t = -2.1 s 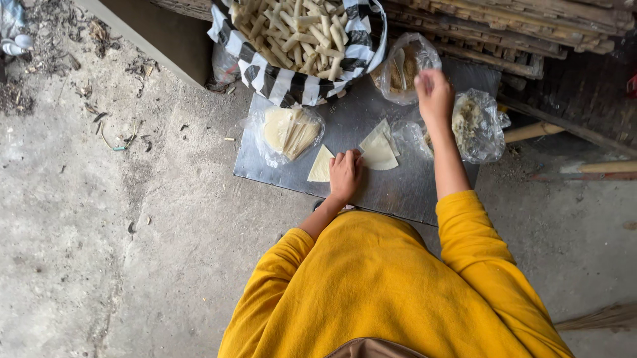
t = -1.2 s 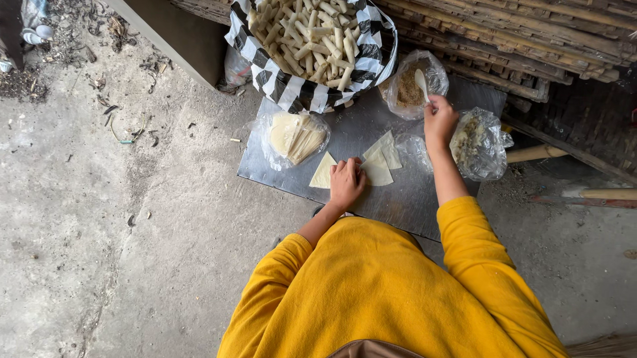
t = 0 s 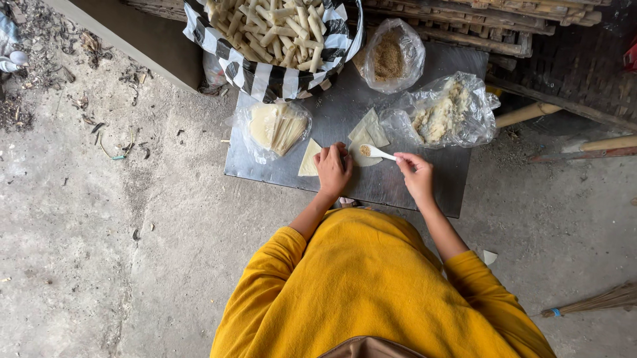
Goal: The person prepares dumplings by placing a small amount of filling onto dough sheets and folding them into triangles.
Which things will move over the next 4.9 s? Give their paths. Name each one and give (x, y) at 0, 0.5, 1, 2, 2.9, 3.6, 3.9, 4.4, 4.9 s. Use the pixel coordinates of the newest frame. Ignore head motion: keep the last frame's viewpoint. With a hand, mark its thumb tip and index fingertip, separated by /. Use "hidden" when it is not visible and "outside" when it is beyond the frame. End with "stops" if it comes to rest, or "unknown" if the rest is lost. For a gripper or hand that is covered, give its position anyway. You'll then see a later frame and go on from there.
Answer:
white plastic spoon: (377, 152) (393, 111) (399, 73) stops
triangular dough wrapper: (364, 154) (364, 152) (366, 150) (363, 147) (360, 151) (366, 171) (363, 166) (372, 152) hidden
left hand: (348, 155)/(344, 146) (349, 159)/(344, 147) (352, 167)/(354, 153) (355, 149)/(355, 147) (355, 150)/(355, 149) (363, 175)/(358, 170) (354, 166)/(350, 157) (345, 152)/(341, 144) (355, 142)/(348, 136)
right hand: (399, 158)/(397, 152) (412, 128)/(411, 119) (377, 160)/(385, 155) (365, 149)/(370, 142) (366, 154)/(365, 148) (374, 175)/(372, 172) (378, 180)/(372, 159) (377, 154)/(379, 146) (414, 47)/(417, 43)

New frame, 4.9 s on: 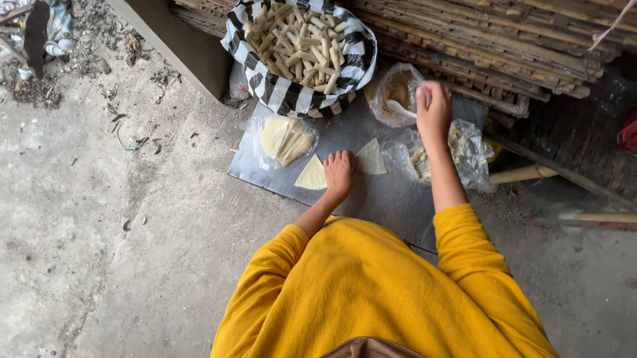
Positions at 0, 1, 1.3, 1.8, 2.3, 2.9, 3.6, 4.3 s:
white plastic spoon: (400, 108) (404, 103) (405, 103) (403, 113) (377, 160) (366, 167) (403, 108) (403, 108)
triangular dough wrapper: (371, 158) (389, 158) (388, 152) (388, 157) (357, 156) (355, 161) (358, 157) (361, 159)
left hand: (356, 165)/(351, 158) (387, 180)/(386, 158) (388, 166)/(384, 160) (379, 151)/(377, 149) (346, 155)/(343, 157) (337, 162)/(337, 158) (345, 174)/(347, 160) (346, 171)/(349, 165)
right hand: (419, 87)/(422, 84) (418, 112)/(420, 110) (416, 110)/(416, 107) (417, 123)/(415, 120) (393, 165)/(392, 162) (380, 181)/(377, 172) (375, 169)/(384, 165) (373, 174)/(380, 169)

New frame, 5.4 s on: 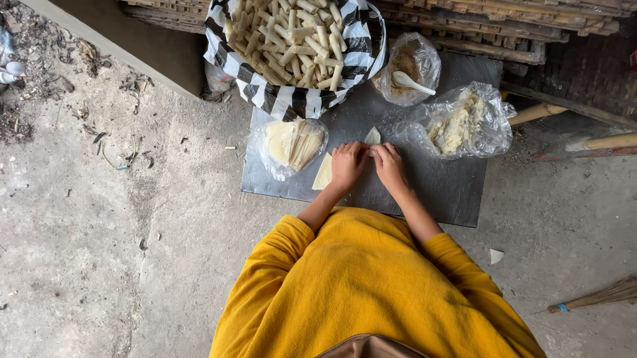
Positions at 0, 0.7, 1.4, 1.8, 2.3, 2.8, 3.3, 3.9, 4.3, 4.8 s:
triangular dough wrapper: (322, 174) (322, 174) (322, 174) (322, 174) (322, 174) (330, 183) (330, 170) (366, 160) (378, 155) (376, 160)
left hand: (366, 151)/(365, 150) (368, 150)/(362, 149) (367, 155)/(361, 152) (359, 152)/(351, 144) (320, 182)/(309, 178) (324, 179)/(318, 179) (310, 166)/(318, 169) (346, 158)/(360, 152) (353, 158)/(363, 147) (359, 157)/(363, 156)
right hand: (374, 152)/(373, 146) (376, 151)/(381, 150) (375, 153)/(376, 149) (385, 171)/(376, 152) (370, 150)/(367, 132) (342, 120)/(347, 120) (339, 174)/(339, 169) (366, 163)/(369, 156) (371, 157)/(370, 153) (368, 162)/(367, 156)

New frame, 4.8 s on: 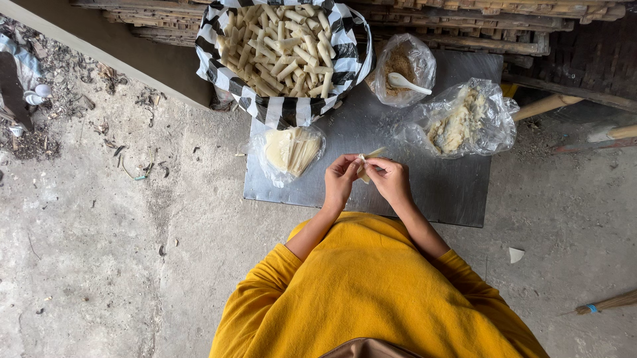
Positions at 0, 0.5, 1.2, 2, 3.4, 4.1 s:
triangular dough wrapper: (366, 163) (367, 162) (365, 167) (360, 164) (365, 156) (372, 148)
left hand: (357, 160)/(362, 158) (357, 161)/(360, 161) (359, 163)/(365, 160) (355, 164)/(358, 165) (358, 165)/(356, 161) (333, 157)/(341, 156)
right hand: (366, 164)/(365, 159) (368, 162)/(368, 159) (367, 164)/(366, 160) (365, 166)/(365, 163) (365, 165)/(365, 161) (388, 153)/(381, 149)

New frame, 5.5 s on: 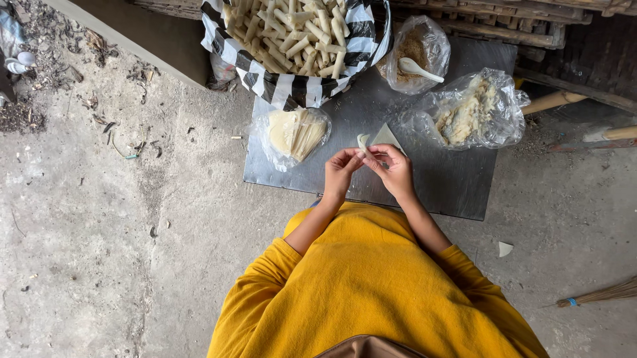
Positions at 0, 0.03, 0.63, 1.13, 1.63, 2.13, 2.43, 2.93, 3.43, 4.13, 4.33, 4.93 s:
triangular dough wrapper: (365, 146) (365, 145) (404, 135) (379, 152) stops
triangular dough wrapper: (360, 144) (358, 144) (338, 149) (341, 151) (378, 159) (374, 166) (371, 167) stops
clear plastic bag of dough wrappers: (296, 133) (296, 133) (296, 133) (296, 133) (296, 133) (292, 133) (296, 131) (293, 152) stops
left hand: (357, 156)/(360, 153) (360, 157)/(362, 154) (321, 153)/(323, 153) (322, 150)/(324, 154) (372, 165)/(360, 153) (279, 132)/(240, 134) (291, 130)/(259, 122) (252, 156)/(256, 158) (262, 161)/(262, 157) (263, 164)/(258, 162) (264, 162)/(262, 160) (268, 163)/(266, 161)
right hand: (369, 159)/(371, 150) (369, 159)/(371, 150) (403, 151)/(402, 150) (371, 172)/(378, 150) (386, 155)/(396, 143) (383, 161)/(390, 148) (375, 159)/(377, 150) (340, 147)/(341, 138) (335, 131)/(337, 130) (351, 118)/(347, 117) (323, 132)/(319, 130) (300, 138)/(300, 132)

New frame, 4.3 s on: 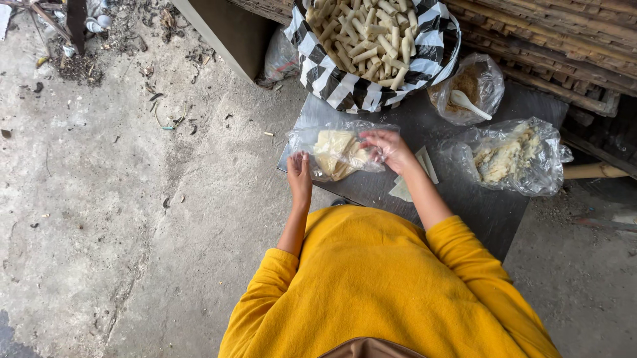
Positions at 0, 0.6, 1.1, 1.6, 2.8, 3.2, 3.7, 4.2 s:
triangular dough wrapper: (402, 189) (402, 189) (402, 189) (402, 189) (402, 189) (420, 179) (430, 173) (429, 160)
clear plastic bag of dough wrappers: (339, 152) (335, 153) (340, 154) (343, 150) (335, 141) stops
small stack of triangular dough wrappers: hidden hidden (403, 137) (417, 134) (417, 134) (417, 134) (419, 134) (396, 142)
left hand: (304, 155)/(303, 154) (308, 157)/(306, 155) (307, 160)/(292, 153) (356, 179)/(359, 141) (355, 152)/(342, 128) (390, 156)/(394, 142) (420, 126)/(416, 115) (399, 139)/(389, 125)
right hand: (369, 141)/(365, 138) (345, 141)/(347, 135) (418, 129)/(421, 125) (368, 163)/(369, 149) (421, 141)/(434, 140) (415, 164)/(430, 151) (427, 163)/(423, 156) (419, 144)/(435, 126)

